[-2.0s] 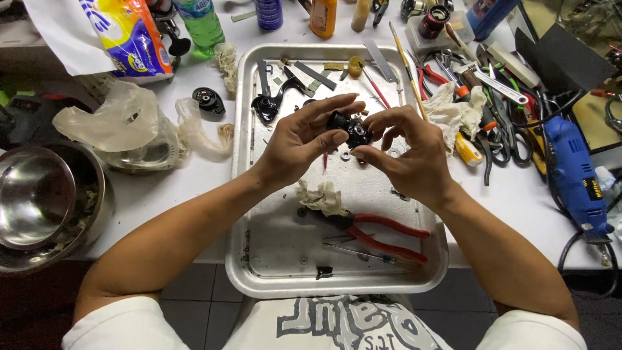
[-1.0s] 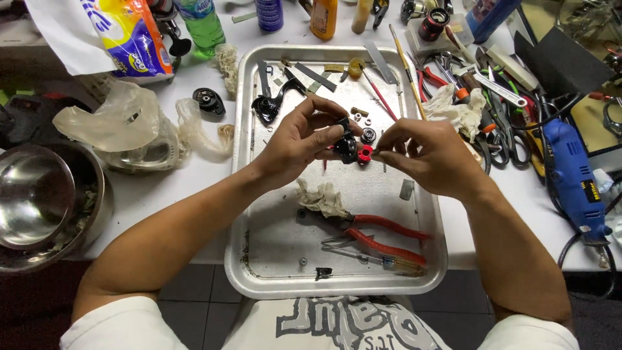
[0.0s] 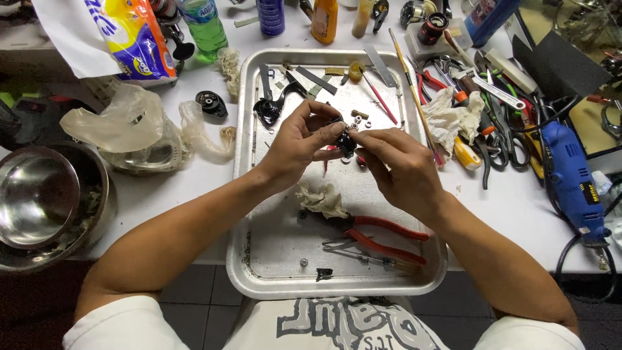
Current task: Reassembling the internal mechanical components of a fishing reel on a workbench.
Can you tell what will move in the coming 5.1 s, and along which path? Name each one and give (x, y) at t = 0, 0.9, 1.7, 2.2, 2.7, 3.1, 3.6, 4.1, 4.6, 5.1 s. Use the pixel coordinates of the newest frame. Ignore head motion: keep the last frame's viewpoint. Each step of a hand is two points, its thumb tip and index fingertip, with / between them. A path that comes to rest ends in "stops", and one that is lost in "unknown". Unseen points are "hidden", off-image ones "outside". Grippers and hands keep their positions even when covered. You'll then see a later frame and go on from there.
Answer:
left hand: (342, 124)/(337, 113) (339, 131)/(335, 114) (341, 132)/(340, 105) (344, 144)/(351, 112) (350, 152)/(357, 117) (351, 155)/(359, 120) (343, 143)/(345, 111) (346, 147)/(349, 110) (349, 155)/(357, 120) (347, 147)/(346, 108)
right hand: (361, 147)/(351, 135) (351, 158)/(351, 135) (352, 156)/(374, 139) (356, 150)/(371, 140) (361, 145)/(374, 138) (360, 146)/(374, 134) (353, 151)/(368, 127) (354, 150)/(367, 128) (356, 147)/(364, 136) (354, 149)/(360, 132)

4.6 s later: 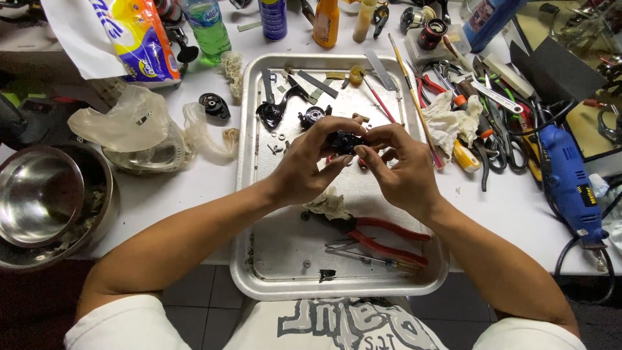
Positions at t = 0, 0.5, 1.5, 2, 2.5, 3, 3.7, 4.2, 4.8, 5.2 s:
left hand: (350, 156)/(358, 122) (348, 149)/(347, 111) (349, 142)/(356, 119) (347, 145)/(358, 125) (341, 124)/(347, 131) (335, 114)/(341, 125) (334, 117)/(340, 125) (342, 131)/(348, 127) (348, 147)/(356, 124) (347, 149)/(356, 125)
right hand: (357, 149)/(364, 139) (355, 151)/(361, 135) (360, 150)/(368, 125) (361, 152)/(363, 129) (376, 134)/(372, 128) (413, 248)/(361, 276) (420, 141)/(365, 166) (346, 158)/(351, 117) (362, 145)/(360, 129) (360, 148)/(363, 117)

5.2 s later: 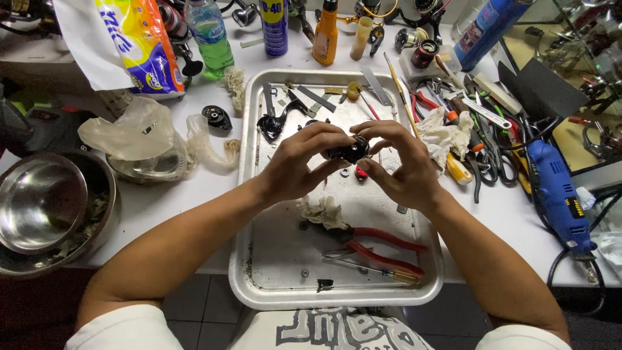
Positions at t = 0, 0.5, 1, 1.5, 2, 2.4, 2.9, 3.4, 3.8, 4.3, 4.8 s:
left hand: (346, 161)/(355, 139) (349, 166)/(355, 147) (350, 168)/(356, 151) (344, 159)/(342, 122) (343, 148)/(350, 149) (344, 146)/(347, 150) (345, 153)/(346, 137) (345, 159)/(339, 131) (345, 155)/(345, 126) (342, 151)/(349, 127) (337, 154)/(348, 138)
right hand: (358, 160)/(362, 131) (363, 159)/(366, 135) (361, 166)/(365, 143) (360, 162)/(370, 146) (357, 167)/(367, 154) (354, 168)/(364, 157) (363, 152)/(362, 150) (370, 143)/(357, 146) (366, 145)/(356, 140) (366, 148)/(363, 131) (365, 152)/(356, 135)

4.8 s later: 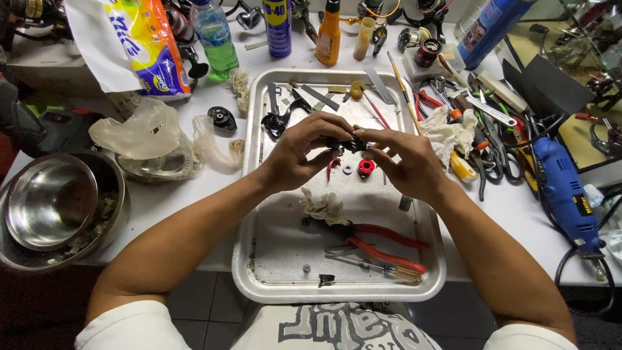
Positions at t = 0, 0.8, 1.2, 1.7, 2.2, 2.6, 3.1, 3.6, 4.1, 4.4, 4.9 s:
black fishing reel side housing: (347, 144) (348, 143) (354, 146) (354, 144) (353, 147) (353, 148) (353, 146) (353, 147) (350, 151) (355, 159) (355, 157)
left hand: (339, 152)/(350, 136) (340, 156)/(352, 131) (348, 162)/(357, 128) (343, 145)/(353, 129) (341, 142)/(352, 132) (340, 145)/(349, 131) (342, 154)/(352, 126) (345, 153)/(351, 130) (332, 123)/(340, 136) (341, 137)/(341, 159) (343, 175)/(348, 135)
right hand: (368, 150)/(358, 133) (372, 148)/(360, 130) (375, 145)/(365, 130) (372, 141)/(364, 131) (368, 146)/(362, 131) (369, 148)/(365, 132) (371, 144)/(368, 131) (368, 143)/(363, 138) (366, 146)/(365, 142) stops

